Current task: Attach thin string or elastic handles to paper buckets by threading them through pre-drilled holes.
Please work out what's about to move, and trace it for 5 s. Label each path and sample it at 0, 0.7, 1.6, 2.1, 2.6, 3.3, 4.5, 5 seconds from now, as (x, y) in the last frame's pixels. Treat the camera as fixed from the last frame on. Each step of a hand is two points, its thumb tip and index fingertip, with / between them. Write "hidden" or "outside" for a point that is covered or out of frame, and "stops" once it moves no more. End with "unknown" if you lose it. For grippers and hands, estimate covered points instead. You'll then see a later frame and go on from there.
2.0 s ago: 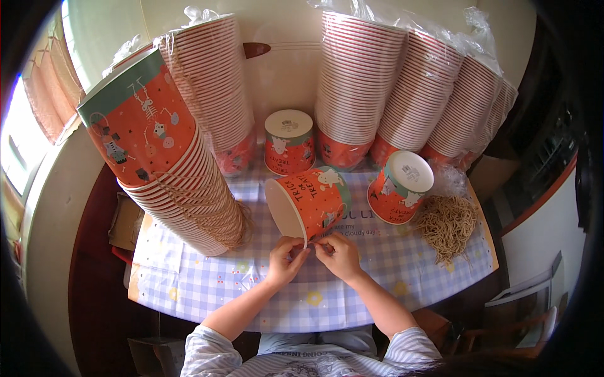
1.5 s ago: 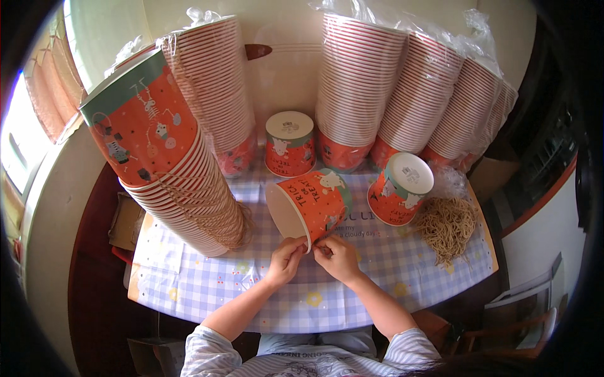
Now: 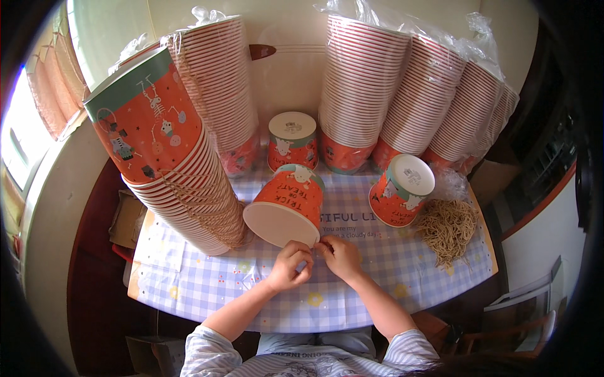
orange Halloween paper bucket: (287, 205) (286, 204) (288, 201) (286, 201) (286, 202) (285, 206) (309, 202) (307, 205)
thin tan string: (315, 245) (315, 248) (312, 243) (310, 254) (313, 248) (316, 237) (330, 230) (330, 236)
left hand: (308, 265)/(309, 261) (306, 253)/(310, 247) (300, 246)/(303, 238) (307, 256)/(311, 249) (306, 256)/(310, 251) (309, 245)/(312, 242) (320, 226)/(325, 226) (322, 234)/(326, 236)
right hand: (317, 244)/(321, 243) (316, 254)/(317, 251) (320, 247)/(319, 243) (313, 262)/(312, 257) (320, 249)/(319, 243) (318, 224)/(324, 228) (340, 237)/(338, 218) (341, 236)/(336, 230)

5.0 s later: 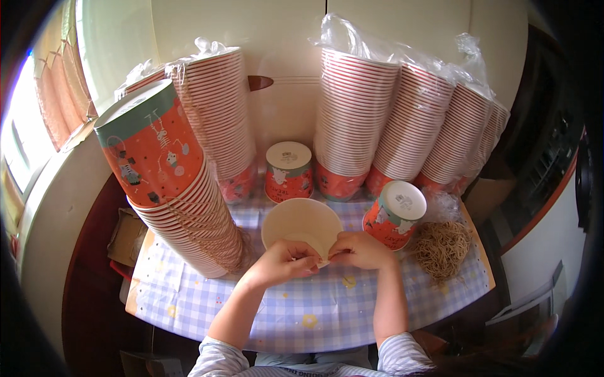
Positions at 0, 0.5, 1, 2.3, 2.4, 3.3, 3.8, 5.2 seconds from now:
thin tan string: (323, 261) (321, 253) (316, 249) (312, 246) (312, 246) (314, 257) stops
left hand: (315, 259)/(319, 261) (315, 252)/(318, 254) (310, 247)/(313, 249) (304, 247)/(300, 243) (305, 247)/(300, 243) (305, 259)/(298, 254) (300, 254)/(298, 249) (309, 257)/(302, 255)
right hand: (333, 261)/(329, 255) (331, 253)/(326, 236) (319, 251)/(319, 243) (309, 253)/(314, 240) (306, 254)/(313, 240) (313, 251)/(318, 238) stops

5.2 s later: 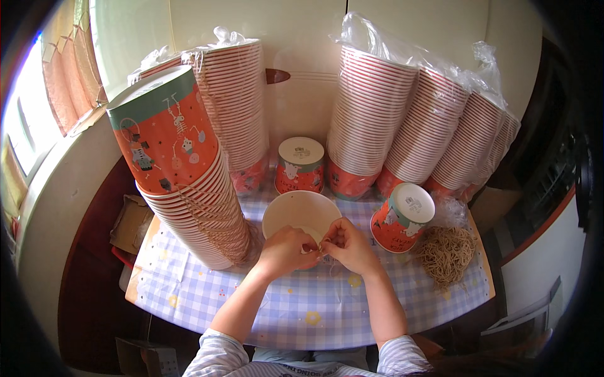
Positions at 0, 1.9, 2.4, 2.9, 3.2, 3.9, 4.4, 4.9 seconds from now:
left hand: (318, 254)/(311, 251) (315, 248)/(317, 232) (317, 246)/(316, 230) (314, 244)/(315, 231) (314, 245)/(316, 232) (317, 244)/(315, 242) (313, 239)/(313, 236) (311, 238)/(310, 236)
right hand: (322, 244)/(329, 234) (324, 244)/(328, 237) (326, 247)/(329, 243) (322, 250)/(323, 242) (325, 246)/(326, 239) (331, 243)/(331, 240) (332, 249)/(330, 245) (328, 258)/(327, 255)

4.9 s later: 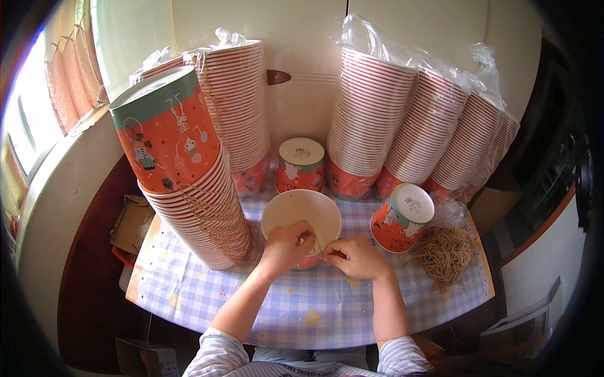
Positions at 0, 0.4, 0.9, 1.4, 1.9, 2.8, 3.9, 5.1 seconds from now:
orange Halloween paper bucket: (301, 223) (308, 231) (303, 206) stops
thin tan string: (320, 250) (325, 254) (317, 246) (308, 242) (310, 248) (308, 246) (307, 248) (319, 261)
left hand: (312, 237)/(310, 236) (312, 258)/(309, 251) (299, 237)/(298, 233) (307, 253)/(310, 253) (306, 260)/(309, 259) (315, 267)/(315, 268) (305, 260)/(308, 260) (314, 271)/(314, 275)
right hand: (328, 258)/(327, 254) (335, 249)/(334, 250) (330, 257)/(327, 253) (313, 272)/(309, 273) (315, 258)/(314, 256) (315, 263)/(313, 261) (308, 269)/(310, 268) (322, 258)/(315, 259)

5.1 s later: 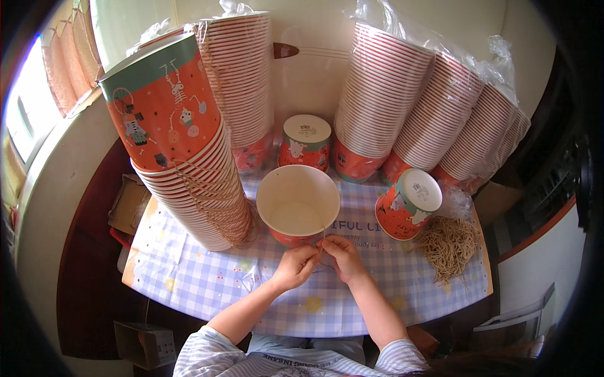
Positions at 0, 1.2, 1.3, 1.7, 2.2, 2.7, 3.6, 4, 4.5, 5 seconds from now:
orange Halloween paper bucket: (298, 205) (298, 205) (298, 205) (298, 205) (336, 211) (325, 204) (333, 203) (338, 197) (354, 193) (350, 218)
thin tan string: (322, 245) (316, 244) (316, 244) (312, 244) (299, 263) (299, 264) (311, 262) (343, 235) (383, 209) (323, 244)
left hand: (316, 256)/(316, 259) (312, 254)/(311, 249) (313, 255)/(312, 251) (310, 253)/(309, 250) (303, 242)/(303, 241) (300, 239)/(299, 240) (292, 243)/(292, 227) (292, 233)/(287, 214) (297, 234)/(294, 218) (323, 260)/(327, 252)
right hand: (325, 242)/(318, 243) (312, 258)/(307, 269) (312, 258)/(307, 269) (310, 263)/(307, 264) (296, 280)/(297, 284) (300, 289)/(301, 294) (287, 321)/(287, 327) (314, 227)/(319, 210) (386, 206)/(383, 205) (357, 205)/(338, 218)

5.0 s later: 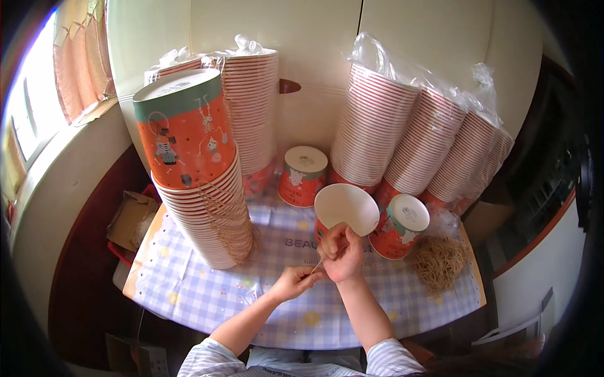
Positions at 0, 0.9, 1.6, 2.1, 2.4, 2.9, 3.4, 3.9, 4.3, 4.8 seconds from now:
orange Halloween paper bucket: (346, 215) (346, 215) (346, 215) (342, 242) (341, 242) (341, 242) (344, 242) (346, 242) (357, 245) (354, 243)
thin tan string: (320, 262) (322, 252) (325, 252) (323, 251) (326, 253) (326, 252) (336, 246) (330, 246) (341, 237) (337, 228)
left hand: (320, 278)/(323, 271) (284, 247)/(292, 246) (298, 257)/(297, 236) (301, 249)/(297, 232) (303, 254)/(300, 234) (303, 252)/(301, 232) (312, 253)/(311, 233) (314, 252)/(315, 246) (324, 241)/(325, 245) (315, 225)/(317, 227)
right hand: (350, 226)/(334, 238) (352, 256)/(352, 253) (332, 247)/(328, 244) (326, 253)/(323, 248) (329, 252)/(330, 255) (328, 255)/(327, 253) (324, 254)/(321, 250) (330, 246)/(330, 245) (332, 246)/(328, 248) (333, 251)/(325, 245)

